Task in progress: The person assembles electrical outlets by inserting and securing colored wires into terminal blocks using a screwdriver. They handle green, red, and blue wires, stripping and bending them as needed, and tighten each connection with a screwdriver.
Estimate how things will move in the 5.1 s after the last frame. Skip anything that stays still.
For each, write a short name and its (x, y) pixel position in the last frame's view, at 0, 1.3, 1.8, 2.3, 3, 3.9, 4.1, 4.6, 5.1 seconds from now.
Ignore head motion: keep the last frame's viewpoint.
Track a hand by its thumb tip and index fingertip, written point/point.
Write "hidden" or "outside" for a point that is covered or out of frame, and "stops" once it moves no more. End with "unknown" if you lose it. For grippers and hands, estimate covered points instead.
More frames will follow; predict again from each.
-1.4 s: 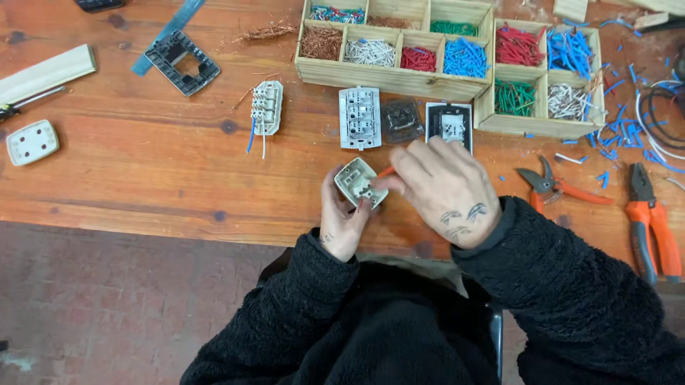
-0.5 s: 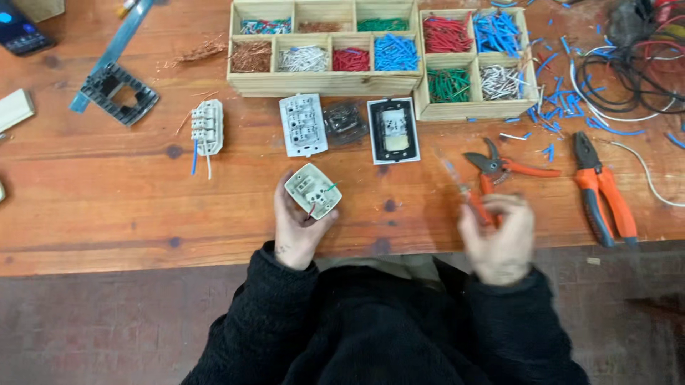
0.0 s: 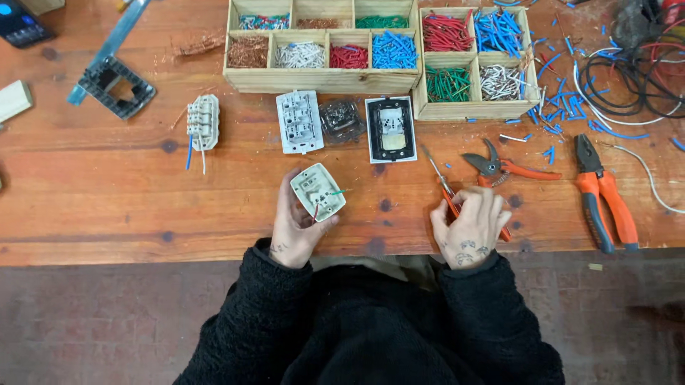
short blue wire: hidden hidden hidden hidden (500, 13) (359, 211) (351, 215) (338, 212) (337, 210)
left hand: (339, 220)/(295, 172) (329, 233)/(312, 181) (332, 235)/(314, 184) (330, 225)/(302, 177) (331, 221)/(301, 174) (332, 216)/(291, 167) (336, 219)/(296, 168) (340, 218)/(296, 170) (343, 221)/(302, 170)
right hand: (448, 204)/(458, 206) (499, 32)/(505, 17) (516, 28)/(518, 23) (479, 37)/(485, 39) (508, 8)/(508, 4) (353, 212)/(350, 205) (338, 214)/(333, 207) (334, 218)/(334, 209) (334, 211)/(332, 207)

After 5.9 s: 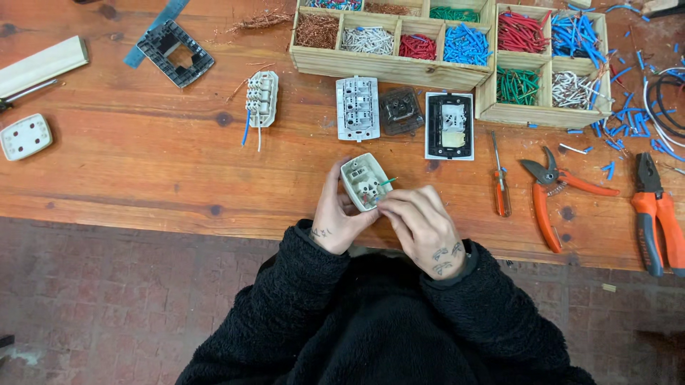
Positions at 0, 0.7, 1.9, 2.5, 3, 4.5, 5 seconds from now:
orange-handled screwdriver: (500, 180) (500, 180) (500, 180) (500, 180) (500, 180) (415, 200) (395, 196)
short blue wire: (383, 202) (383, 208) (381, 209) (382, 208) (380, 207) (383, 221) (383, 210)
right hand: (383, 208)/(379, 203) (385, 216)/(385, 214) (389, 207)/(392, 202) (385, 211)/(388, 203) (384, 220)/(382, 207) (418, 205)/(431, 176) (383, 201)/(386, 172)

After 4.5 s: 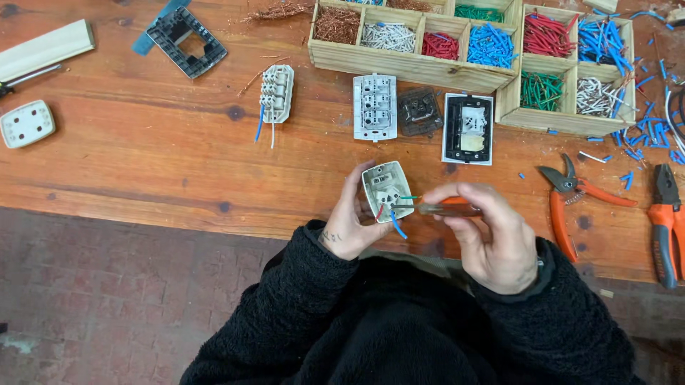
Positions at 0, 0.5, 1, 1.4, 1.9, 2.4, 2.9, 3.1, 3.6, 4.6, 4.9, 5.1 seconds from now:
orange-handled screwdriver: (441, 207) (419, 203) (411, 198) (405, 194) (408, 195) (415, 198) (403, 196) (416, 190) (407, 195) (418, 202) (422, 195) (416, 203)
short blue wire: (397, 225) (397, 213) (401, 210) (404, 207) (405, 210) (405, 215) (401, 209) (401, 212) (402, 209) (404, 212) (402, 214) (393, 211)
right hand: (446, 213)/(462, 184) (409, 208)/(415, 178) (396, 208)/(397, 180) (438, 212)/(400, 197) (422, 201)/(405, 179) (387, 205)/(443, 202) (445, 210)/(402, 195) (410, 203)/(429, 182) (441, 220)/(412, 202) (432, 212)/(417, 191) (431, 204)/(428, 181) (397, 211)/(430, 209)

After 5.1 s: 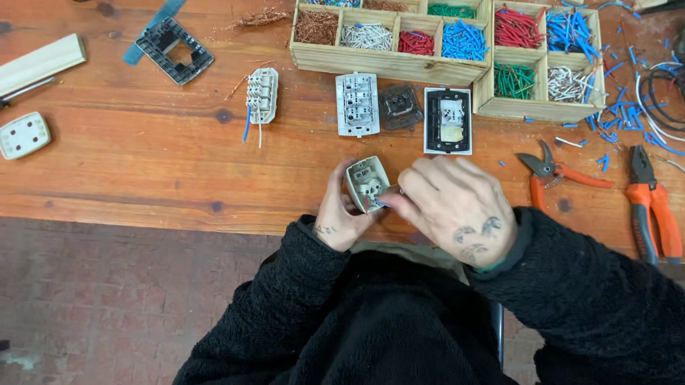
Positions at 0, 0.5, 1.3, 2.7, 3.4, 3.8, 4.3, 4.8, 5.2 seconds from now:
white outlet box: (368, 184) (370, 184) (367, 181) (358, 172) (359, 174) (358, 176) (372, 187) (380, 193) (381, 197)
orange-handled screwdriver: (397, 189) (397, 190) (436, 185) (508, 186) stops
short blue wire: (381, 203) (391, 203) (389, 201) (370, 194) (376, 195) (377, 196) (390, 212) (400, 221) (400, 226)
short green wire: hidden hidden hidden hidden hidden (541, 67) (537, 158) (429, 202) (406, 182)
left hand: (387, 212)/(357, 163) (385, 212)/(356, 161) (382, 209)/(353, 159) (371, 202)/(338, 154) (375, 204)/(341, 157) (376, 206)/(334, 155) (386, 221)/(351, 161) (395, 226)/(365, 159) (396, 229)/(372, 164)
right hand: (380, 199)/(411, 195) (407, 197)/(392, 167) (432, 207)/(448, 190) (505, 95)/(525, 84) (506, 97)/(529, 102) (536, 75)/(540, 72) (541, 178)/(536, 171) (428, 204)/(421, 200) (401, 182)/(397, 179)

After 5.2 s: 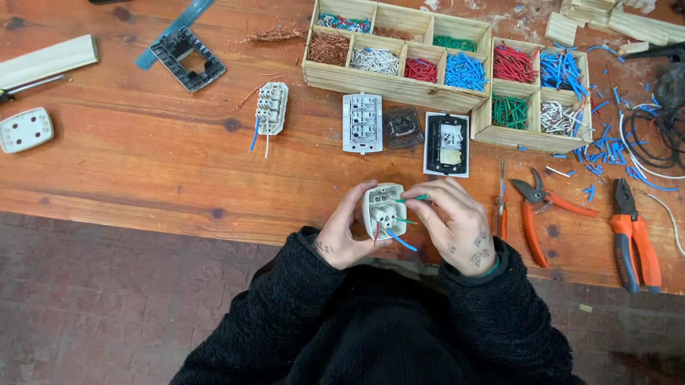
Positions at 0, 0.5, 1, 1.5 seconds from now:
short green wire: (412, 199) (409, 200) (414, 201) (450, 195)
right hand: (407, 198)/(404, 195) (405, 201)/(403, 198) (406, 201)/(404, 198) (446, 196)/(430, 197)

